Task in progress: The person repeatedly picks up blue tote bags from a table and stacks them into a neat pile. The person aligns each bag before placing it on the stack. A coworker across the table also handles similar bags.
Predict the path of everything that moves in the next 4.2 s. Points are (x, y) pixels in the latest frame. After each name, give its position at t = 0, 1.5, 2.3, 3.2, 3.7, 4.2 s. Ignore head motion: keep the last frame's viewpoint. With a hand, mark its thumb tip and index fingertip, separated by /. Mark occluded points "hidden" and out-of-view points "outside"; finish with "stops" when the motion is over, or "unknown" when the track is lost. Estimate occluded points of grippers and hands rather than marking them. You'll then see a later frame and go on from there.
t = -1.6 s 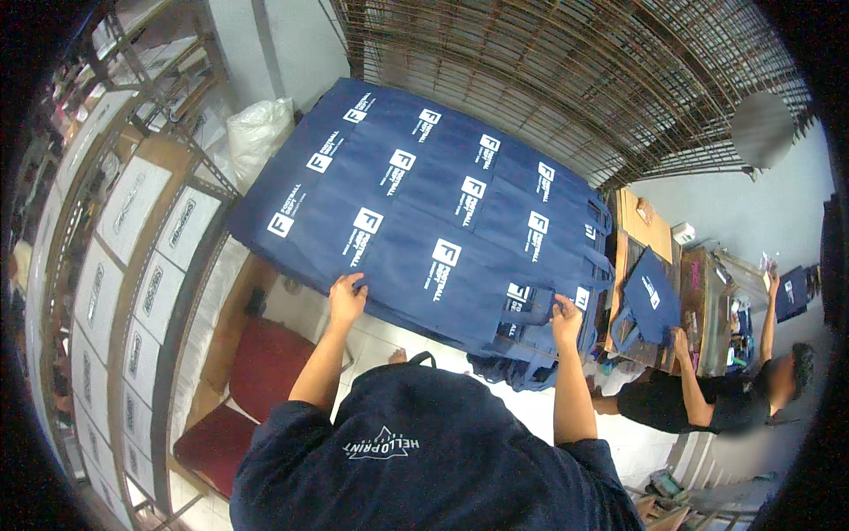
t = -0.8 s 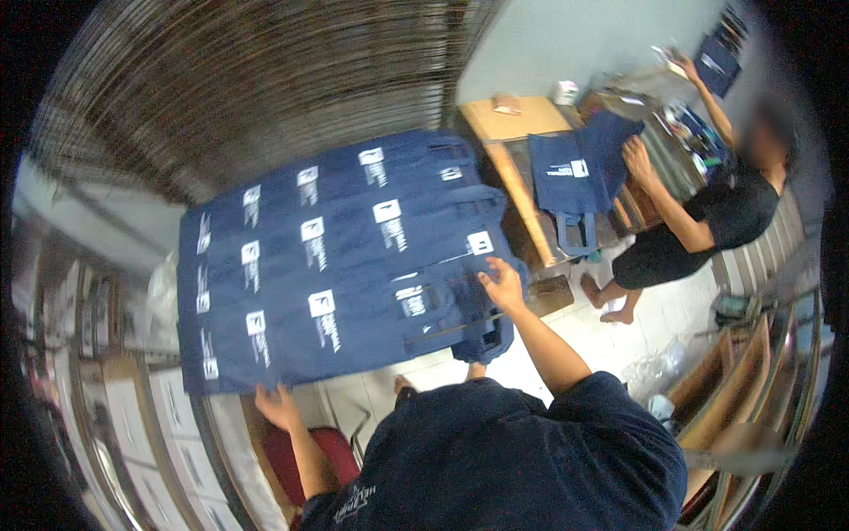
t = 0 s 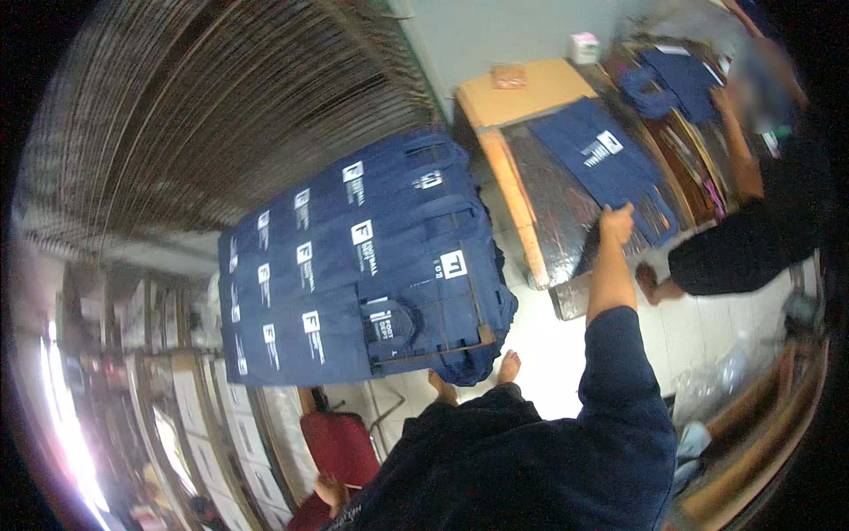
navy printed tote bag: (597, 153) (569, 298) (378, 309) (396, 314) stops
left hand: (330, 471)/(324, 472) (444, 338)/(509, 354) (348, 356)/(337, 341) (353, 358)/(348, 346) stops
right hand: (610, 209)/(631, 209) (616, 293)/(617, 286) (481, 314)/(480, 308) (489, 326)/(509, 307) (491, 326)/(508, 315) (490, 330)/(516, 314)

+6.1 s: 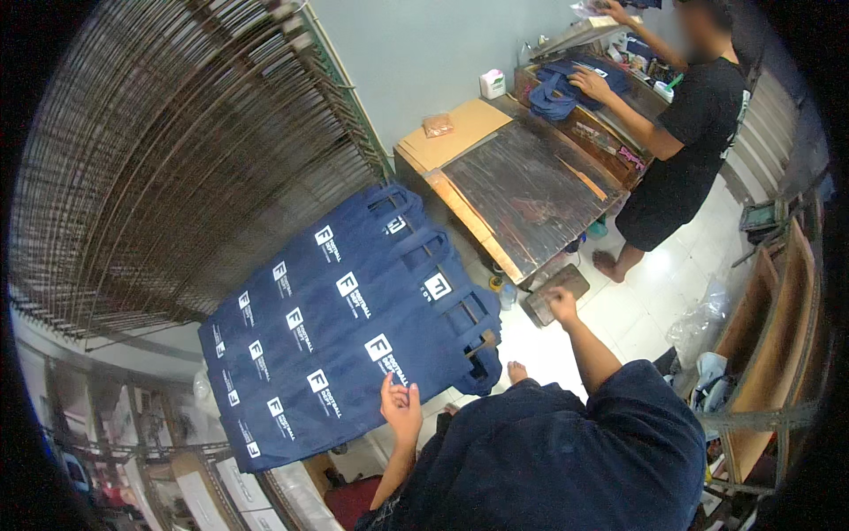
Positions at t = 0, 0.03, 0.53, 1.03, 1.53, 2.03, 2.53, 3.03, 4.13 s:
navy printed tote bag: (586, 80) (586, 80) (586, 80) (524, 114) (519, 136) (391, 193) (359, 232) (369, 230) (381, 229)
left hand: (412, 383)/(388, 370) (415, 384)/(392, 370) (432, 419)/(415, 412) (449, 404)/(433, 398) (500, 262)/(547, 268) (420, 241)/(408, 228) (386, 290)/(376, 275) (379, 277)/(363, 272) (381, 312)/(359, 304)
right hand: (551, 303)/(553, 295) (552, 292)/(553, 285) (587, 159)/(568, 169) (532, 155)/(535, 151) (584, 183)/(576, 147) (514, 148)/(492, 127) (460, 238)/(455, 221) (446, 233)/(445, 219) (448, 236)/(447, 223)

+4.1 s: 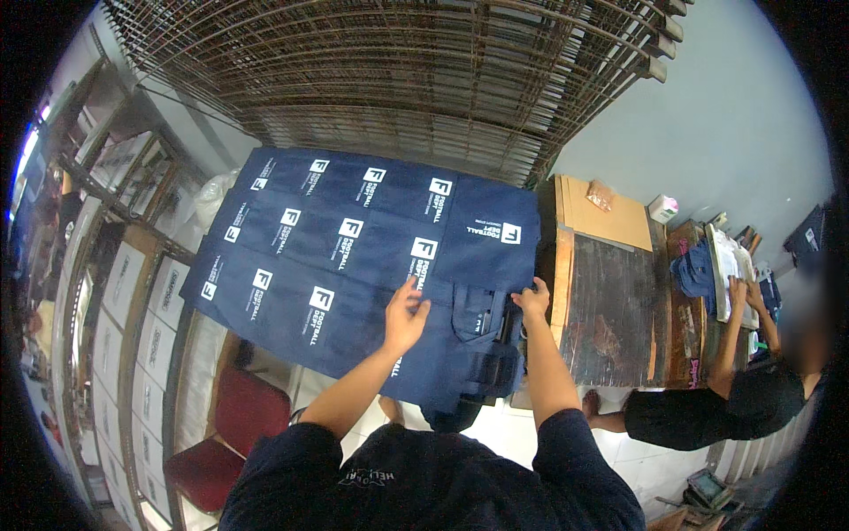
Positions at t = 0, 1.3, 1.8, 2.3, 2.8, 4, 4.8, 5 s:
navy printed tote bag: hidden (702, 266) (702, 266) (669, 283) (631, 326) (556, 282) (472, 324) (473, 322)
left hand: (426, 305)/(414, 280) (395, 400)/(384, 376) (366, 452)/(352, 434) (399, 447)/(391, 428) (423, 436)/(418, 417) (472, 387)/(488, 368) (426, 363)/(420, 343) (425, 363)/(419, 340)
right hand: (525, 291)/(533, 278) (640, 341)/(624, 336) (622, 301)/(633, 302) (589, 333)/(596, 324) (606, 378)/(618, 383) (621, 341)/(609, 264) (515, 368)/(528, 349) (515, 367)/(527, 351)

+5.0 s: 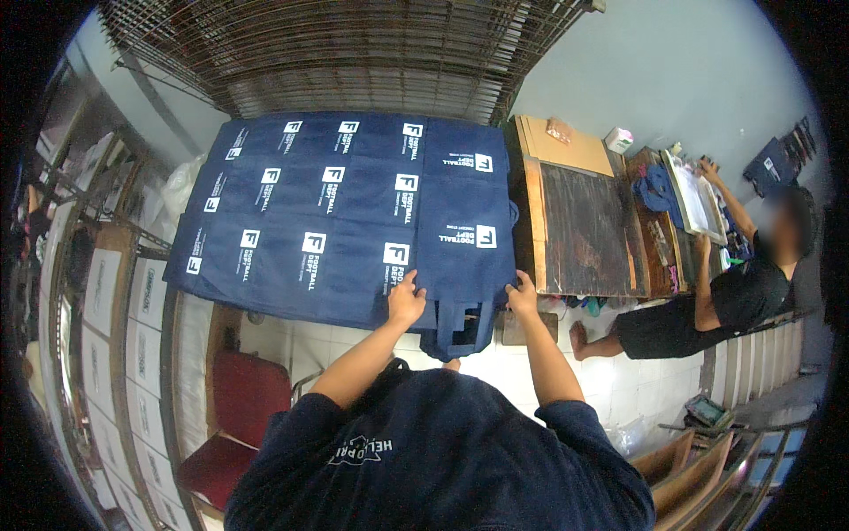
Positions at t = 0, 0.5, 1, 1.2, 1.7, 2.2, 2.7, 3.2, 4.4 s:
wire drying rack shelf: hidden hidden hidden hidden hidden (356, 14) outside (377, 122) (333, 208)
navy printed tote bag: hidden hidden hidden hidden (699, 198) (699, 198) (699, 198) (680, 195) (685, 203)
left hand: (423, 292)/(413, 272) (419, 292)/(409, 270) (415, 292)/(407, 272) (415, 293)/(408, 274) (413, 293)/(406, 273) (424, 37)/(399, 24) outside (352, 108)/(351, 105) (509, 318)/(502, 294)
right hand: (507, 287)/(515, 271) (509, 291)/(516, 279) (505, 292)/(512, 280) (504, 292)/(512, 281) (505, 289)/(512, 280) (538, 297)/(550, 297) (561, 302)/(570, 305) (597, 241)/(610, 246) (643, 223)/(636, 218)

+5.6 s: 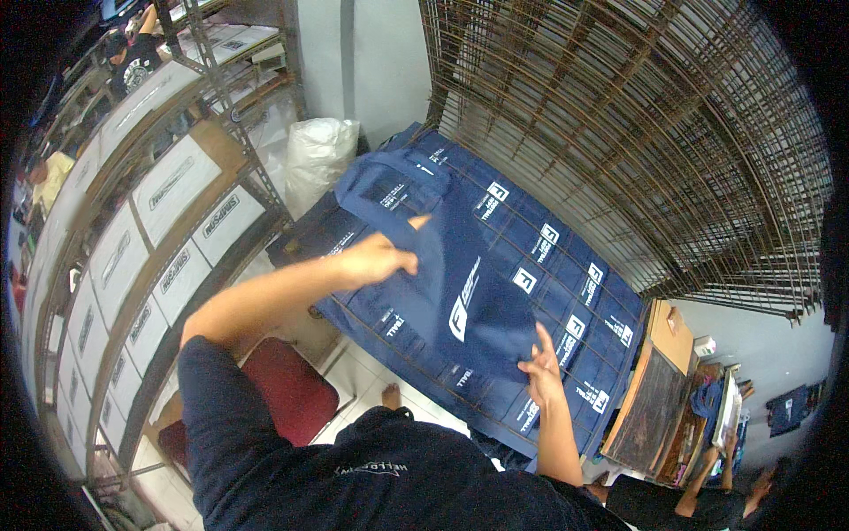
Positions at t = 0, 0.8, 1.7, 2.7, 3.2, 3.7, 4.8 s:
navy printed tote bag: (471, 295) (440, 158) (440, 164) (429, 157) stops
navy printed tote bag: hidden hidden hidden hidden (724, 407) (687, 411) (677, 432)
left hand: (416, 269)/(436, 223) (299, 438)/(292, 437) (306, 438)/(303, 438) (284, 395)/(279, 391) (326, 416)/(321, 407) (387, 448)/(378, 437) (527, 454)/(529, 439)
right hand: (523, 366)/(532, 326) (455, 203)/(471, 190) (463, 203)/(478, 193) (522, 254)/(539, 237) (646, 407)/(649, 408) (629, 419)/(647, 414) (655, 426)/(661, 417)

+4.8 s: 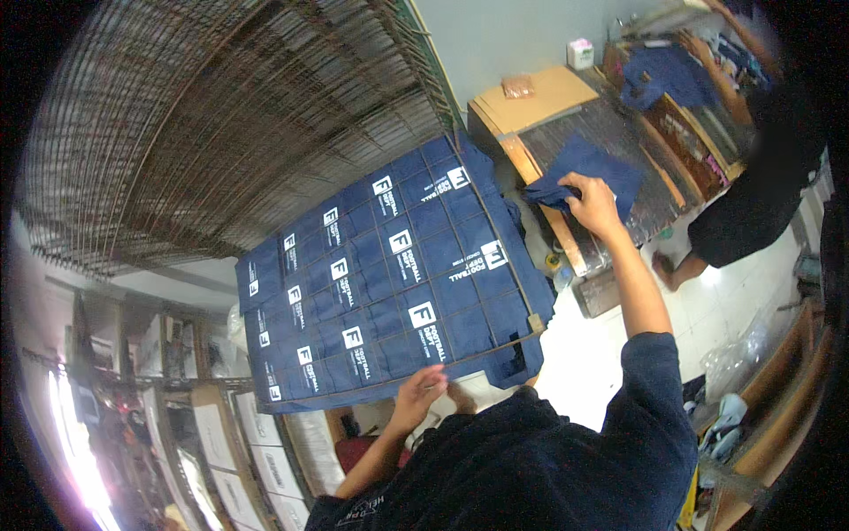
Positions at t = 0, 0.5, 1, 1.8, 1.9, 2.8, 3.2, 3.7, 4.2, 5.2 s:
navy printed tote bag: (588, 179) (565, 311) (455, 298) (279, 261) (280, 262) (294, 254) stops
navy printed tote bag: hidden hidden hidden hidden hidden hidden hidden (641, 73) (641, 73) (611, 163)
left hand: (441, 382)/(439, 366) (447, 257)/(511, 260) (399, 285)/(401, 259) (273, 294)/(269, 287) (274, 295)/(268, 288) (281, 289)/(275, 290) (269, 297)/(252, 292) (295, 372)/(278, 355) (385, 442)/(373, 431) (412, 412)/(403, 400)
right hand: (572, 201)/(565, 185) (715, 294)/(681, 264) (716, 248)/(696, 240) (341, 203)/(335, 197) (342, 203)/(336, 198) (354, 196)/(351, 188) (396, 205)/(391, 191) (601, 196)/(607, 192) (626, 215)/(631, 217) (572, 274)/(591, 249)

